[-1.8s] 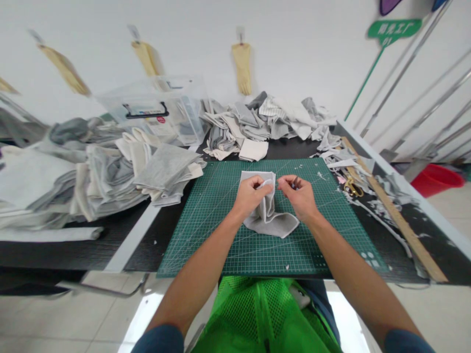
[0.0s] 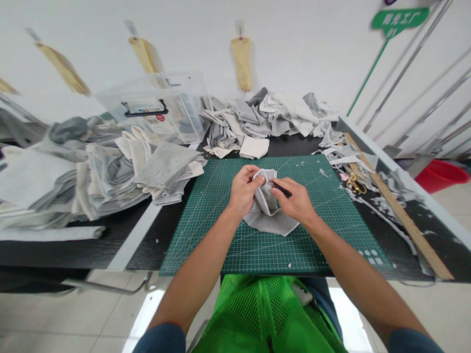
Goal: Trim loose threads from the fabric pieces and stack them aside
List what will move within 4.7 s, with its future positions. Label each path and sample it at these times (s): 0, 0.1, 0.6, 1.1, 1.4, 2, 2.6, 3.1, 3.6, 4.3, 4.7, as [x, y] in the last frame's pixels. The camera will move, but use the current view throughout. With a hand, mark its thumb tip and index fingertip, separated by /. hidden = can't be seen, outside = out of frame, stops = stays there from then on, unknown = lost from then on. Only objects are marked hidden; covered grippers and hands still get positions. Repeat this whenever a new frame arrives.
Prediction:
small black thread snips: [280, 188] [281, 188] [281, 188] [282, 187] [288, 183] [284, 186] [283, 187] [284, 187] [291, 187] [285, 186] [283, 187]
left hand: [267, 178]/[259, 172] [268, 178]/[259, 173] [271, 180]/[262, 176] [272, 181]/[262, 176] [271, 180]/[261, 174] [271, 179]/[261, 174] [273, 181]/[263, 175] [273, 181]/[263, 175] [278, 184]/[268, 178] [270, 179]/[262, 174] [271, 179]/[264, 175]
right hand: [272, 190]/[268, 182] [272, 190]/[268, 182] [273, 190]/[269, 182] [274, 189]/[269, 182] [280, 184]/[275, 179] [275, 188]/[272, 182] [276, 188]/[272, 182] [277, 187]/[273, 183] [276, 186]/[279, 179] [277, 187]/[274, 178] [277, 187]/[273, 179]

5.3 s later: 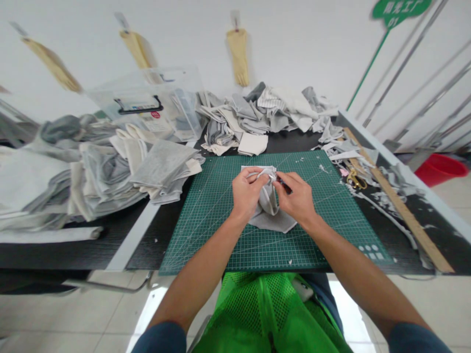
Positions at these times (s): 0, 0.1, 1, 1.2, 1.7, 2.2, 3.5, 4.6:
small black thread snips: [283, 183] [283, 184] [283, 183] [283, 183] [282, 183] [282, 183] [292, 182] [295, 180]
right hand: [276, 184]/[272, 176] [276, 184]/[272, 175] [278, 183]/[274, 174] [278, 184]/[274, 175] [279, 183]/[272, 175] [280, 182]/[272, 176] [274, 183]/[282, 170] [282, 180]/[286, 166]

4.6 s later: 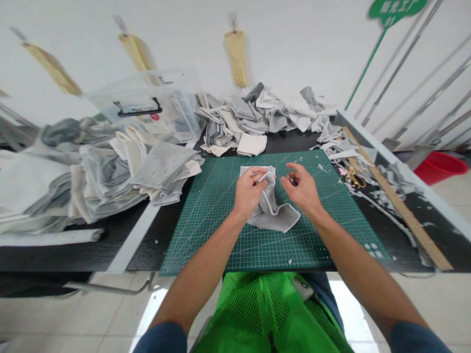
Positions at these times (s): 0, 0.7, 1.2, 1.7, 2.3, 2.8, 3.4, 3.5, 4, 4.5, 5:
light gray fabric piece: [269, 203] [269, 204] [269, 204] [263, 201] [268, 202] [265, 194] [266, 198] stops
small black thread snips: [294, 179] [291, 189] [291, 183] [281, 193] [286, 186] [291, 182] [294, 181] [293, 181] [289, 178] [279, 188] [279, 184]
left hand: [272, 182]/[266, 173] [264, 182]/[262, 186] [266, 177]/[262, 175] [246, 169]/[241, 169] [267, 188]/[261, 188] [249, 184]/[251, 175] [270, 185]/[265, 188] [268, 186]/[262, 186] [270, 181]/[268, 180] [267, 178]/[267, 178] [269, 180]/[271, 179]
right hand: [280, 179]/[284, 166] [275, 188]/[277, 188] [278, 179]/[277, 180] [272, 198]/[278, 203] [274, 189]/[274, 189] [277, 184]/[278, 183] [278, 180]/[278, 181] [277, 180]/[277, 183] [279, 182]/[281, 171] [274, 190]/[266, 181] [277, 185]/[270, 176]

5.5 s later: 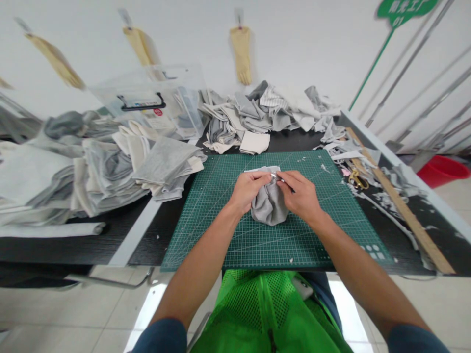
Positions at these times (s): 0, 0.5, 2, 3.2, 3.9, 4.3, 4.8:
left hand: [275, 178]/[276, 177] [275, 178]/[273, 176] [278, 180]/[278, 177] [271, 179]/[269, 179] [269, 175]/[265, 177] [264, 176]/[265, 179] [266, 178]/[267, 180]
right hand: [281, 183]/[273, 173] [285, 179]/[279, 171] [285, 180]/[278, 172] [279, 187]/[278, 180] [273, 190]/[271, 180] [272, 190]/[271, 182] [273, 189]/[272, 184]

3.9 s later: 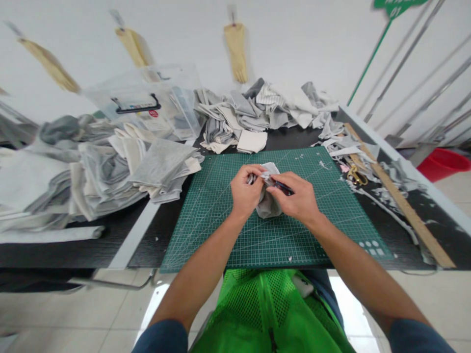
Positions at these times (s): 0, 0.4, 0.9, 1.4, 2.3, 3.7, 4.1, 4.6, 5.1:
small black thread snips: [280, 185] [279, 185] [280, 185] [280, 184] [280, 185] [282, 184] [284, 183] [290, 177] [290, 182]
left hand: [265, 174]/[261, 176] [261, 176]/[262, 179] [263, 177]/[263, 179] [265, 176]/[263, 179] [266, 176]/[263, 179] [264, 178]/[264, 180] [266, 178]/[265, 181] [267, 178]/[268, 176] [279, 186]/[272, 179]
right hand: [270, 189]/[267, 179] [268, 190]/[267, 181] [270, 188]/[269, 183] [272, 186]/[271, 183] [271, 188]/[271, 182] [272, 186]/[272, 184] [276, 184]/[274, 185] [281, 179]/[279, 172] [276, 184]/[274, 187]

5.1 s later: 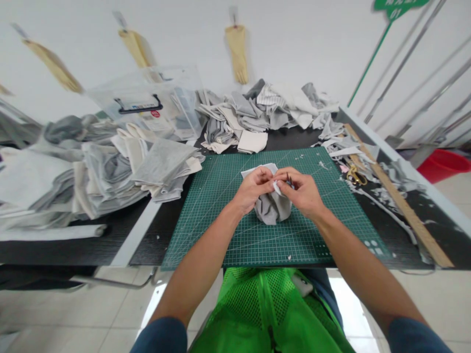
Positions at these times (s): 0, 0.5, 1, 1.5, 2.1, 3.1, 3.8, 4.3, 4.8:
small black thread snips: [289, 181] [292, 181] [297, 179] [296, 173] [284, 182] [289, 179] [283, 180] stops
left hand: [279, 185]/[272, 178] [281, 184]/[276, 185] [271, 177]/[267, 180] [272, 174]/[268, 177] [269, 173]/[265, 172] [272, 176]/[270, 177] [274, 179]/[273, 177] stops
right hand: [276, 183]/[274, 186] [279, 177]/[278, 181] [282, 173]/[282, 182] [287, 173]/[285, 168] [275, 183]/[270, 173] [278, 179]/[276, 171] [278, 181]/[271, 172] [279, 181]/[271, 175] [278, 181]/[272, 176]

